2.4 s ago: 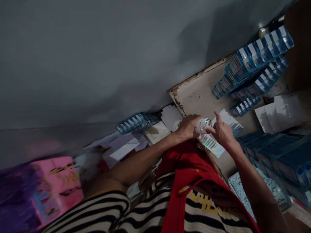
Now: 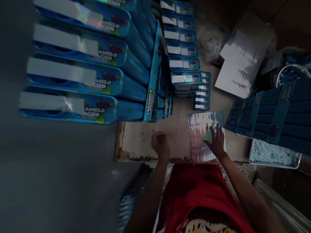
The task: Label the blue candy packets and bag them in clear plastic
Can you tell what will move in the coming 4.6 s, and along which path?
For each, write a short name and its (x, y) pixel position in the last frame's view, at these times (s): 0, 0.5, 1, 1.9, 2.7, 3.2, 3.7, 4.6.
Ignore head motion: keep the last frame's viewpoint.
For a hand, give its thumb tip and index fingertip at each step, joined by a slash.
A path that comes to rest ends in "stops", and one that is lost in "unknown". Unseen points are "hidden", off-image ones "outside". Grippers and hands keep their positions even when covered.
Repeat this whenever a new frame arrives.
holographic label strip: hidden hidden hidden (197, 136) (273, 163) outside outside outside
holographic label strip: hidden hidden hidden hidden (249, 175) (291, 106) (295, 104) (302, 102)
left hand: (171, 128)/(170, 125) (189, 117)/(189, 116) (186, 118)/(189, 114) (184, 117)/(186, 116) (269, 157)/(251, 151) outside outside (295, 82)/(292, 82)
right hand: (205, 139)/(210, 128) (204, 141)/(210, 129) (196, 122)/(191, 118) (199, 135)/(199, 136) (292, 173)/(279, 173) outside unknown

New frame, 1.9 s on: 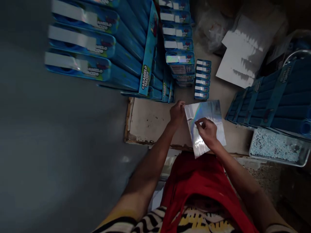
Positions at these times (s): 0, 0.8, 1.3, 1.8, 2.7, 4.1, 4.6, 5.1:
holographic label strip: (194, 122) (259, 140) outside outside outside stops
holographic label strip: hidden (274, 191) outside outside outside outside outside outside
left hand: (184, 106)/(186, 105) (253, 132)/(239, 130) outside outside (296, 63)/(292, 64) outside/(296, 72) (297, 77)/(274, 83) (193, 113)/(191, 108)
right hand: (196, 122)/(197, 124) (273, 146)/(263, 149) outside unknown

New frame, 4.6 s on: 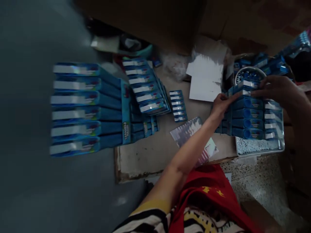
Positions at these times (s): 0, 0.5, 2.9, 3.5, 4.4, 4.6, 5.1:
holographic label strip: hidden hidden (182, 138) (179, 140) (201, 146) (210, 139) (217, 147)
left hand: (237, 94)/(227, 99) (177, 134)/(174, 129) (181, 140)/(180, 139) (177, 139)/(175, 140) (196, 144)/(196, 147) (198, 151)/(195, 144) (208, 144)/(207, 143)

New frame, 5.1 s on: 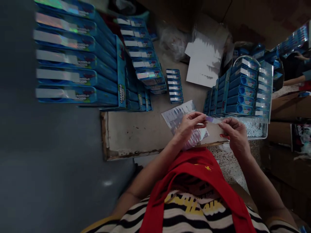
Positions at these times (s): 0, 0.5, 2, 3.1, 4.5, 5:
holographic label strip: (213, 120) (247, 86) (242, 82) stops
holographic label strip: (225, 136) hidden (262, 101) (263, 86) (244, 87) (242, 91)
left hand: (206, 115)/(203, 118) (242, 83)/(233, 87) (238, 80)/(229, 84) (253, 86)/(237, 93) (238, 89)/(229, 92) (230, 94)/(219, 97)
right hand: (218, 123)/(221, 126) (252, 87)/(253, 93) (243, 84)/(253, 87) (262, 85)/(267, 80) (243, 87)/(252, 86) (246, 90)/(256, 90)

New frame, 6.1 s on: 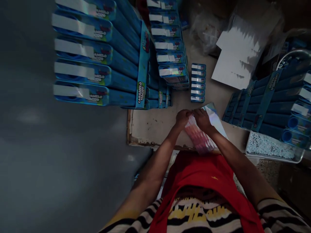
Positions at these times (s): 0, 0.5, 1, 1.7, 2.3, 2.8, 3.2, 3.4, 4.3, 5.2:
holographic label strip: hidden (196, 124) (214, 134) (250, 154) (301, 127) (310, 126) (304, 123) (301, 123) (303, 127) (292, 124)
holographic label strip: hidden hidden hidden (254, 176) (285, 147) (296, 156) (288, 148) (288, 150) (298, 154) (287, 148)
left hand: (190, 114)/(192, 114) (188, 113)/(190, 114) (203, 123)/(207, 124) (241, 148)/(232, 146) (295, 121)/(281, 121) (301, 121)/(286, 118) (303, 121)/(288, 118) (301, 119)/(282, 115) (298, 120)/(275, 116) (285, 121)/(267, 119)
right hand: (196, 116)/(192, 112) (198, 127)/(196, 125) unknown

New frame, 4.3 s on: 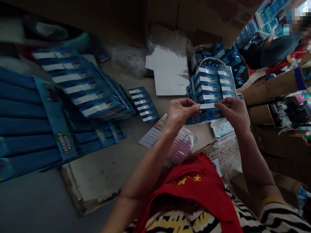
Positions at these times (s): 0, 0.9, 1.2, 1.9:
left hand: (204, 103)/(196, 106) (205, 106)/(199, 109) (198, 109)/(191, 110) (213, 124)/(206, 127)
right hand: (215, 103)/(218, 108) (213, 104)/(221, 105) (219, 103)/(223, 103) (220, 102)/(223, 102)

